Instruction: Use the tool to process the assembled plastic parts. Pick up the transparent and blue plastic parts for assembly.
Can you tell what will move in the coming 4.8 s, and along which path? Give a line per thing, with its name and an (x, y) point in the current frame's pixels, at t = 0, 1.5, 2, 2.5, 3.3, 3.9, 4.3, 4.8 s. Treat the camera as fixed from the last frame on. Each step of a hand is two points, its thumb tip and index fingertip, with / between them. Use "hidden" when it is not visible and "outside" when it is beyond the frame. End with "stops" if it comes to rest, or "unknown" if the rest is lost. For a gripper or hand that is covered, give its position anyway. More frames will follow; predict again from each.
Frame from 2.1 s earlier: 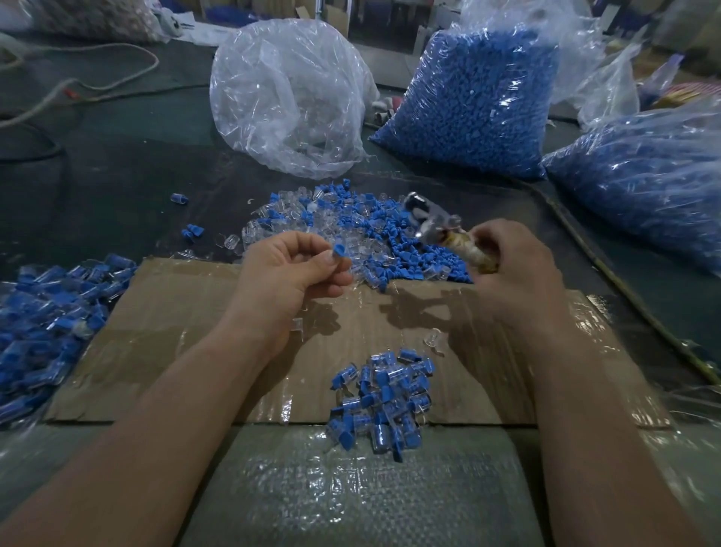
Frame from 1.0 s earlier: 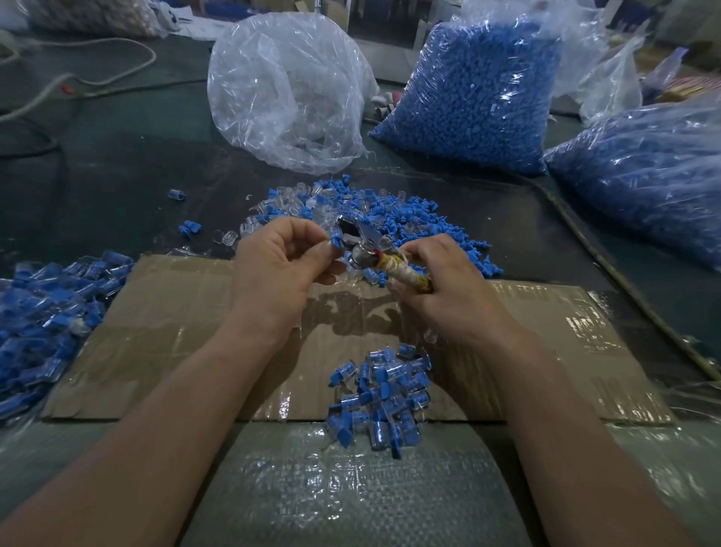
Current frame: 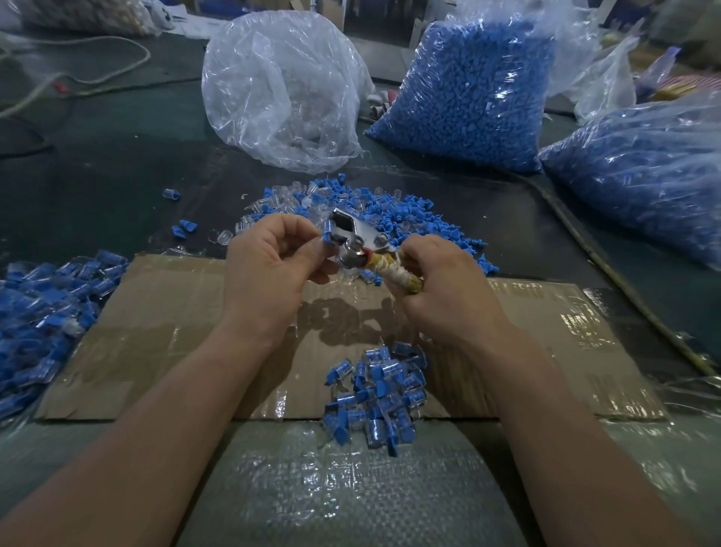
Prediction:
pliers with yellow-wrapped and red handles: (381, 256) (463, 268) (460, 268) (491, 281) stops
assembled blue and clear plastic part: (328, 233) (378, 343) stops
small blue plastic insert: hidden hidden hidden (382, 271) (387, 259) (364, 260) (362, 264) (360, 272)
small clear plastic shell: hidden hidden hidden (331, 269) (349, 259) (355, 265) (356, 266) (351, 273)
left hand: (332, 241)/(328, 238) (315, 278)/(325, 250) (309, 275)/(318, 255) (337, 264)/(342, 247) (344, 266)/(358, 244) (350, 270)/(363, 255) (351, 269)/(356, 253) (351, 269)/(352, 260)
right hand: (387, 278)/(397, 270) (434, 294)/(474, 261) (433, 287)/(473, 258) (374, 272)/(371, 253) (377, 265)/(384, 256) (364, 264)/(365, 256) (359, 277)/(369, 266) (349, 296)/(348, 256)

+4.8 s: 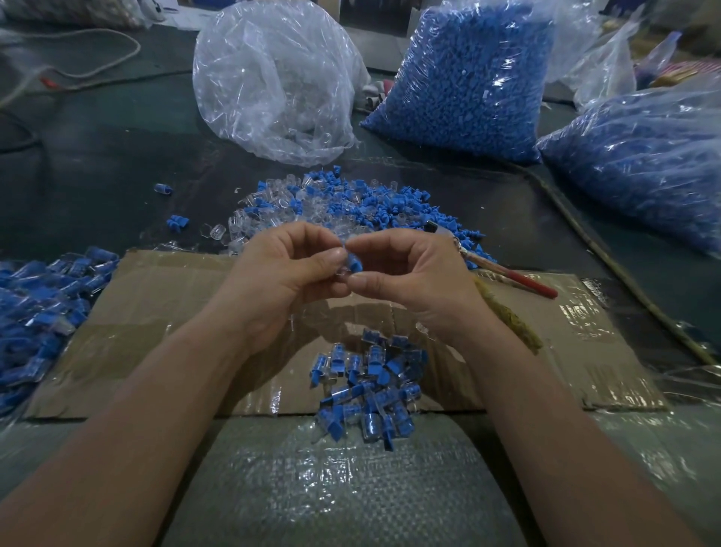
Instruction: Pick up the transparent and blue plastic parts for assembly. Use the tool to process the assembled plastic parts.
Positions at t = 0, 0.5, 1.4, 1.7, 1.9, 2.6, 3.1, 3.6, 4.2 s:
pliers with yellow-wrapped and red handles: (482, 275) (482, 275) (482, 275) (482, 275) (482, 275) (463, 261) (422, 220) (382, 247) (381, 253)
small blue plastic insert: (354, 264) (352, 268) (352, 266) (351, 264) (344, 255) (336, 250) (325, 233) stops
small clear plastic shell: (345, 265) hidden hidden hidden hidden (335, 258) hidden hidden (329, 223)
left hand: (344, 261)/(346, 252) (349, 274)/(346, 266) (352, 276)/(348, 267) (350, 274)/(344, 266) (342, 267)/(337, 259) (334, 262)/(333, 255) (325, 239)/(323, 234) (323, 235)/(322, 230) (326, 238)/(328, 236)
right hand: (343, 289)/(341, 248) (342, 289)/(342, 258) (353, 268)/(345, 243) (344, 277)/(344, 245) (400, 240)/(420, 205) (453, 288)/(468, 263) (431, 254)/(422, 221) (392, 272)/(382, 239) (381, 277)/(383, 262)

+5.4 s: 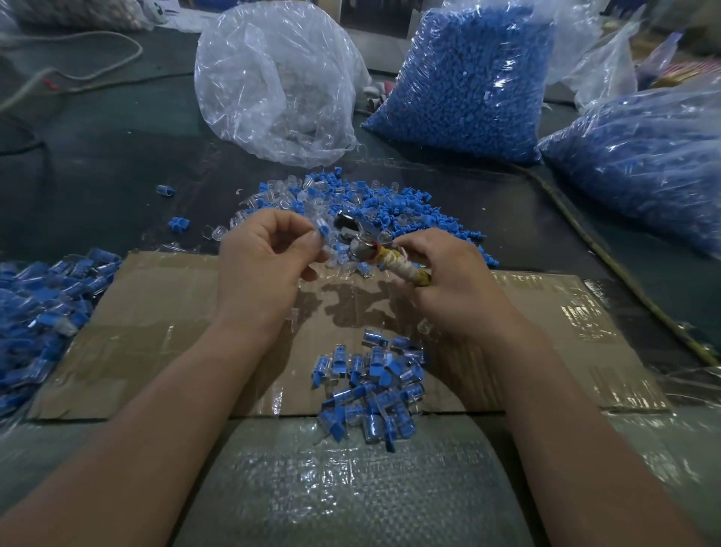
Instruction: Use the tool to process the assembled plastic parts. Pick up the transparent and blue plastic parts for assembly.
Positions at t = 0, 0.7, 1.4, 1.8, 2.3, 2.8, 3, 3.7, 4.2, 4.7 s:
pliers with yellow-wrapped and red handles: (391, 255) (461, 256) (462, 254) (493, 273) stops
small blue plastic insert: (323, 229) (372, 334) stops
small clear plastic shell: (320, 222) (379, 334) (379, 334) (379, 334) (379, 334) hidden hidden hidden hidden hidden
small blue plastic insert: hidden hidden hidden hidden (380, 273) (379, 242) (358, 247) (355, 256) (348, 265) (354, 272)
small clear plastic shell: hidden hidden hidden (316, 260) (319, 255) (329, 241) (342, 251) (349, 259) hidden hidden
left hand: (316, 235)/(320, 233) (364, 283)/(367, 280) (322, 273)/(325, 253) (322, 257)/(323, 233) (321, 252)/(326, 233) (323, 237)/(329, 240) (334, 247)/(337, 252) (347, 263)/(349, 255) (346, 273)/(344, 266) (352, 280)/(349, 272)
right hand: (394, 278)/(385, 243) (436, 275)/(472, 248) (432, 258)/(466, 240) (381, 257)/(371, 232) (381, 269)/(372, 260) (380, 241)/(383, 236) (360, 249)/(364, 242) (339, 264)/(354, 249) (343, 284)/(338, 234) (351, 285)/(350, 240)

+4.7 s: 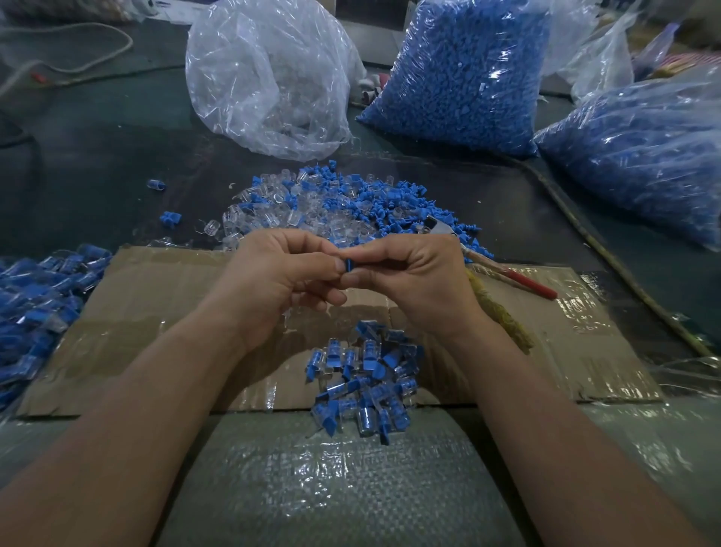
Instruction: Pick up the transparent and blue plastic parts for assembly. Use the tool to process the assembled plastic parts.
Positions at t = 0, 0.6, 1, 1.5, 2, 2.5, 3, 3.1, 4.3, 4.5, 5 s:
pliers with yellow-wrapped and red handles: (478, 271) (478, 271) (459, 257) (457, 249) (391, 224) (372, 240) (371, 246) (371, 246) (455, 233) (457, 242) (453, 250)
small blue plastic insert: (348, 265) (345, 264) (342, 258) (335, 249) (320, 224) (316, 220) (317, 221) (316, 221) (374, 321) hidden hidden
left hand: (346, 273)/(343, 265) (341, 271)/(338, 267) (340, 263)/(336, 260) (331, 258)/(329, 251) (320, 233)/(319, 226) (321, 227)/(315, 223) (319, 229)/(315, 224) (319, 229)/(316, 226) (375, 307)/(375, 300) (384, 319)/(384, 316) (284, 228)/(277, 209)
right hand: (345, 278)/(344, 233) (363, 258)/(362, 237) (449, 280)/(482, 243) (459, 277)/(467, 261) (406, 261)/(398, 228) (385, 275)/(383, 245) (382, 277)/(379, 258) (382, 279)/(377, 259) (429, 253)/(469, 231) (431, 261)/(474, 237) (424, 272)/(469, 246)

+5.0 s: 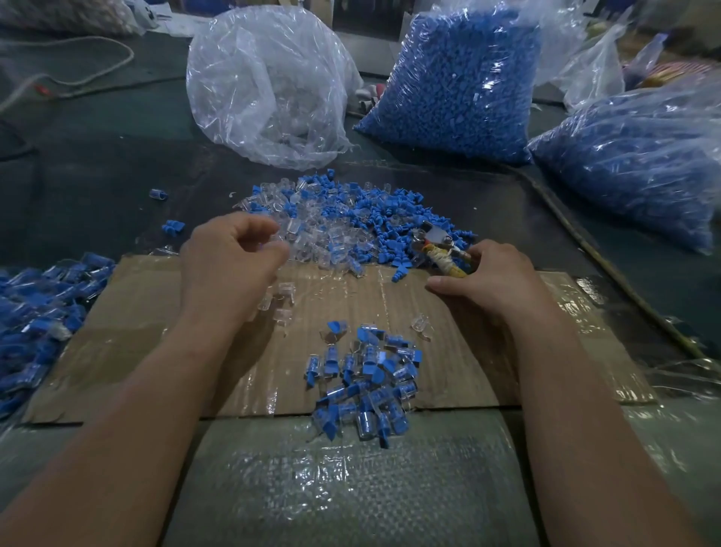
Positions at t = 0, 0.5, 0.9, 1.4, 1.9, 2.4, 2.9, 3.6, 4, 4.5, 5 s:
pliers with yellow-wrapped and red handles: (449, 257) (449, 253) (472, 276) stops
small blue plastic insert: (399, 273) (399, 273) (395, 275) (392, 275) (361, 252) (350, 264) (347, 262) (347, 265) (347, 265) (346, 270) (344, 263)
small clear plastic shell: hidden hidden (305, 241) (318, 250) (331, 257) (340, 265) (340, 263) hidden hidden hidden hidden
left hand: (284, 236)/(277, 218) (304, 267)/(301, 241) (310, 242)/(312, 224) (321, 255)/(324, 241) (330, 259)/(336, 249) (344, 269)/(350, 255) (343, 266)/(350, 251) (345, 274)/(342, 268) (344, 272)/(340, 266) (347, 278)/(344, 272) (344, 270)/(339, 266)
right hand: (422, 278)/(466, 253) (426, 258)/(463, 233) (389, 248)/(390, 245) (389, 273)/(384, 265) (362, 259)/(368, 247) (345, 272)/(355, 259) (335, 271)/(346, 248) (345, 271)/(337, 237) (350, 266)/(342, 238) (346, 273)/(339, 245) (362, 262)/(370, 220)

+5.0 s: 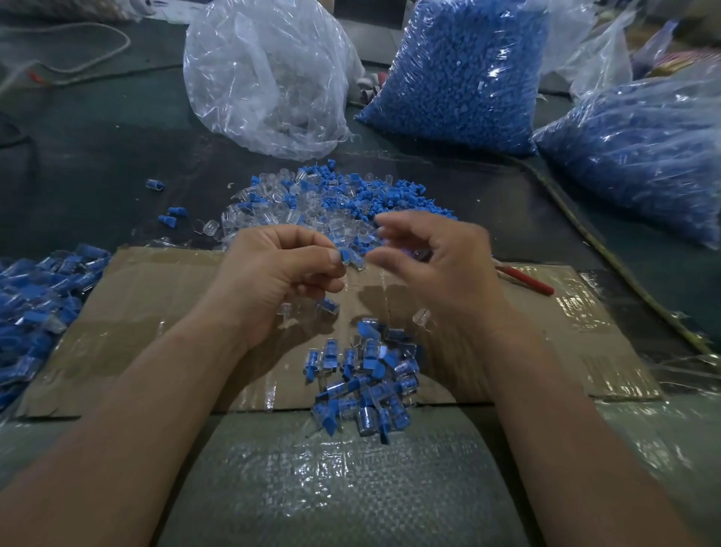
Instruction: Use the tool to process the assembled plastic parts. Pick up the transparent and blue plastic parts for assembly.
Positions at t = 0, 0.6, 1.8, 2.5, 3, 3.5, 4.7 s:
pliers with yellow-wrapped and red handles: (502, 271) (457, 258) (375, 241) (371, 249) (369, 248) (384, 243) (425, 268)
small blue plastic insert: (344, 255) (342, 251) (320, 222) (315, 224) (314, 226) (315, 225) (370, 326)
left hand: (344, 263)/(339, 259) (337, 258)/(334, 254) (318, 228)/(314, 220) (315, 230)/(314, 227) (314, 231)/(313, 228) (311, 229)/(310, 224) (314, 246)/(319, 242)
right hand: (363, 254)/(371, 211) (434, 291)/(475, 258) (388, 267)/(385, 234) (383, 278)/(382, 255) (380, 277)/(379, 260) (398, 270)/(386, 241) (405, 297)/(437, 260)

